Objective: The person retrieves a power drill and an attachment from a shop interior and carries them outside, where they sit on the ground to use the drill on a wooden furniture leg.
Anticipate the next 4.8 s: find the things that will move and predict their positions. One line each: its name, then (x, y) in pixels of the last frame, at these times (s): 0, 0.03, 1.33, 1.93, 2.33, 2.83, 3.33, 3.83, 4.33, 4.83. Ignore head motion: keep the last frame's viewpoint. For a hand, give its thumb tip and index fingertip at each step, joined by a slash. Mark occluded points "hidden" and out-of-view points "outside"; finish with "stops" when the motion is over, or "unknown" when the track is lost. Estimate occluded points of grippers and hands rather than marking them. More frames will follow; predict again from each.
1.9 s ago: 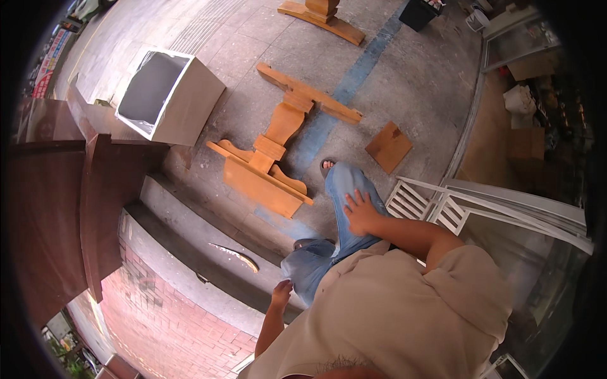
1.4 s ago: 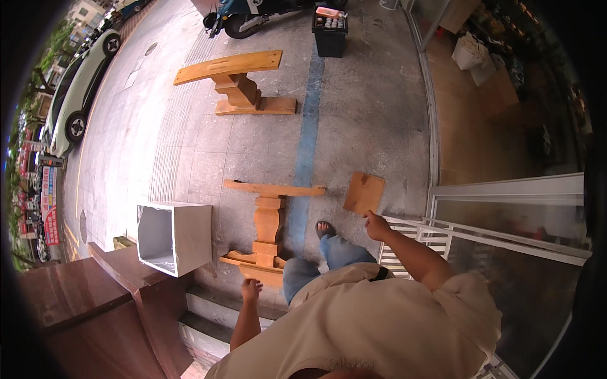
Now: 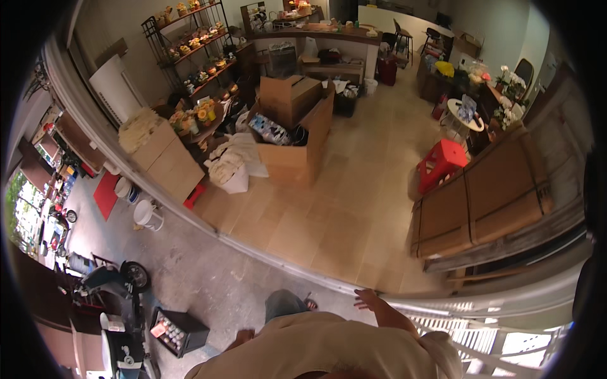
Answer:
left hand: (255, 332)/(254, 333) (256, 327)/(255, 329) (331, 134)/(330, 136) (373, 70)/(373, 71) (375, 80)/(374, 81) (391, 47)/(392, 48) (392, 58)/(392, 59) (391, 43)/(392, 43) (416, 61)/(417, 64) (424, 68)/(425, 71)
right hand: (353, 289)/(354, 292) (355, 277)/(356, 279) (422, 132)/(421, 135) (423, 116)/(422, 118) (435, 88)/(434, 90) (428, 87)/(428, 89) (429, 63)/(429, 64) (419, 57)/(420, 59) (400, 49)/(401, 50) (394, 51)/(395, 51)

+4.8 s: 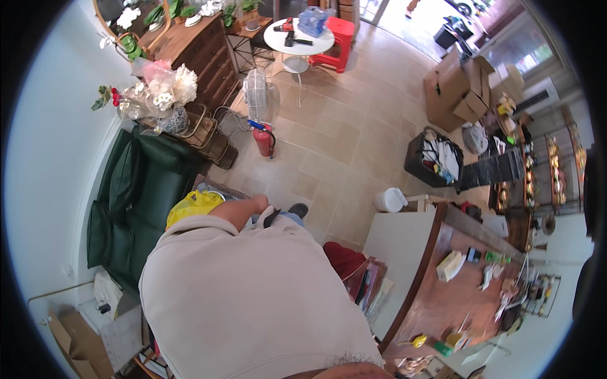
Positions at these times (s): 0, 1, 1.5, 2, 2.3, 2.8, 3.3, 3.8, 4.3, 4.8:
red and black cordless drill: (285, 27) (285, 27) (285, 27) (285, 27) (285, 27) (282, 40) (292, 24) (348, 7) outside outside
black reciprocating saw attachment: (292, 40) (292, 40) (292, 40) (289, 42) (291, 39) (322, 34) (378, 36) (411, 45) (437, 46) (443, 25)
left hand: (270, 210)/(267, 207) (276, 189)/(275, 192) (246, 102)/(247, 104) (259, 48)/(255, 46) (274, 30)/(274, 27) (285, 35)/(287, 37) (285, 22)/(291, 19) (356, 10)/(352, 9) outside outside
right hand: (343, 283)/(339, 284) (370, 140)/(369, 141) (331, 65)/(333, 65) (302, 54)/(303, 53) (305, 52)/(304, 53) (332, 50)/(337, 49) (377, 54)/(382, 57) (406, 61)/(407, 65) (431, 60)/(433, 64) (439, 37)/(441, 41)

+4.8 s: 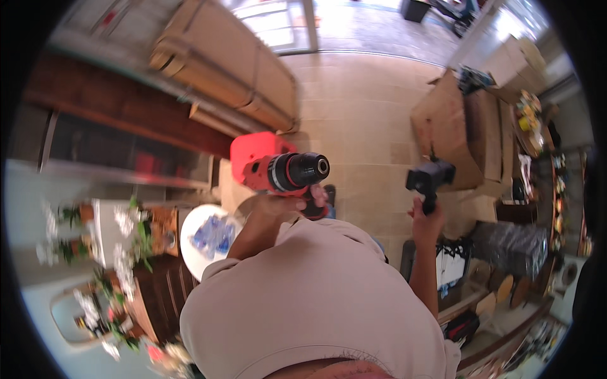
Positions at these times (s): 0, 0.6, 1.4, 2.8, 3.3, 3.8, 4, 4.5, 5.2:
red and black cordless drill: (287, 174) (398, 100) (419, 70) (403, 62) (389, 74) (450, 107) (466, 114) (466, 126) (475, 125)
black reciprocating saw attachment: (430, 177) (475, 59) (487, 44) (460, 6) (459, 23) (495, 104) (504, 117) (494, 127) (492, 132)
left hand: (303, 208)/(314, 187) (405, 108)/(404, 82) (421, 77)/(421, 54) (407, 61)/(403, 39) (395, 74)/(393, 57) (453, 114)/(452, 109) (469, 121)/(467, 116) (466, 133)/(467, 129) (469, 129)/(476, 122)
right hand: (417, 199)/(422, 203) (469, 91)/(477, 93) (484, 80)/(493, 78) (474, 50)/(477, 38) (467, 62)/(473, 53) (487, 128)/(492, 128) (496, 136)/(500, 138) (489, 147)/(493, 144) (485, 125)/(480, 126)

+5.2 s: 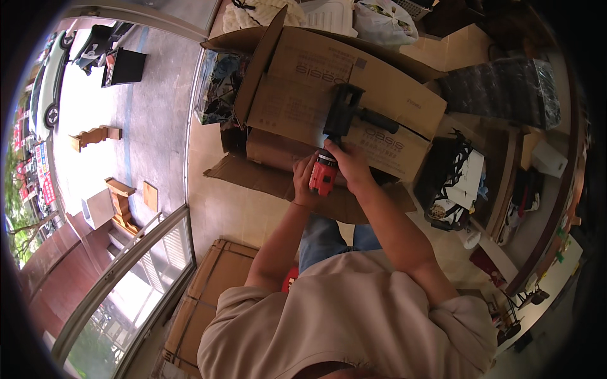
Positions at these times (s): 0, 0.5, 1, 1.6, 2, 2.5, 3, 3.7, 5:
red and black cordless drill: (323, 174) (324, 174) (327, 174) (325, 172) (326, 172) (325, 170) (325, 166) (318, 172) (260, 283)
black reciprocating saw attachment: (343, 110) (344, 110) (345, 111) (345, 107) (347, 106) (348, 105) (347, 105) (343, 110) (363, 167)
left hand: (327, 176)/(317, 154) (329, 174)/(316, 152) (331, 175)/(319, 152) (335, 172)/(318, 151) (333, 169)/(320, 147) (331, 169)/(319, 145) (329, 169)/(317, 144) (323, 174)/(320, 161) (303, 278)/(293, 264)
right hand: (328, 142)/(326, 149) (328, 141)/(326, 146) (329, 142)/(330, 147) (325, 141)/(327, 149) (329, 137)/(329, 149) (332, 133)/(328, 144) (373, 128)/(383, 119) (369, 128)/(371, 113) (415, 200)/(433, 178)

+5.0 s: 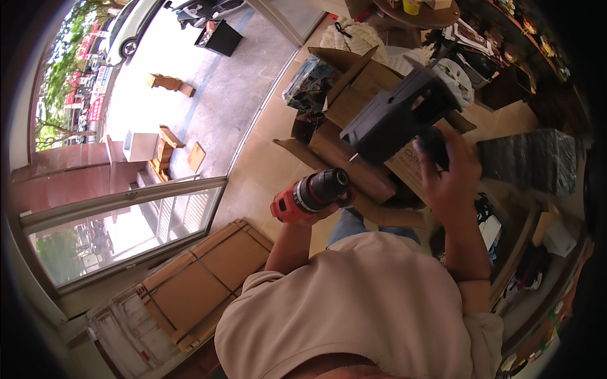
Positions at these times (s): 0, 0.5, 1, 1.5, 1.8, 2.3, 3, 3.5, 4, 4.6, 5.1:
red and black cordless drill: (305, 196) (303, 219) (319, 207) (336, 194) (360, 179) (368, 181) (364, 179) (366, 175) (359, 181) (243, 215) (182, 195)
black reciprocating saw attachment: (398, 117) (407, 131) (404, 129) (388, 122) (390, 135) (389, 135) (389, 137) (390, 133) (387, 129) (241, 154) (177, 155)
left hand: (337, 206)/(336, 188) (340, 230)/(338, 213) (337, 203)/(329, 183) (343, 190)/(337, 166) (361, 184)/(360, 164) (367, 187)/(366, 164) (365, 190)/(365, 162) (364, 183)/(364, 159) (360, 191)/(357, 164) (251, 223)/(240, 202) (188, 200)/(178, 189)
right hand: (421, 145)/(430, 128) (428, 163)/(439, 146) (427, 163)/(438, 142) (411, 149)/(415, 132) (407, 153)/(409, 142) (405, 153)/(409, 133) (377, 157)/(379, 167) (382, 152)/(388, 161) (405, 144)/(411, 138) (260, 164)/(262, 151) (183, 156)/(185, 150)

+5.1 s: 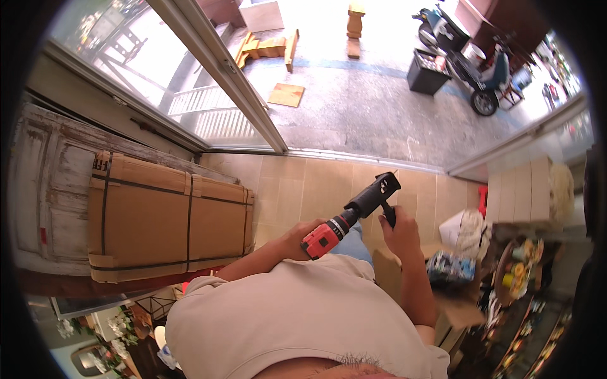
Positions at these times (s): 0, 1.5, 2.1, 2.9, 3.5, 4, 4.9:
red and black cordless drill: (325, 236) (269, 6) (224, 10) (195, 34) (202, 48) (218, 51) (225, 51)
black reciprocating saw attachment: (375, 194) (281, 2) (240, 6) (206, 29) (213, 41) (228, 45) (235, 45)
left hand: (325, 250)/(332, 227) (270, 9)/(268, 5) (224, 11)/(225, 9) (197, 33)/(197, 32) (205, 46)/(205, 46) (221, 49)/(221, 49) (228, 51)/(228, 50)
right hand: (383, 217)/(391, 216) (289, 1)/outside (243, 5)/(247, 3) (211, 24)/(214, 23) (218, 35)/(220, 37) (232, 41)/(234, 41) (240, 42)/(241, 43)

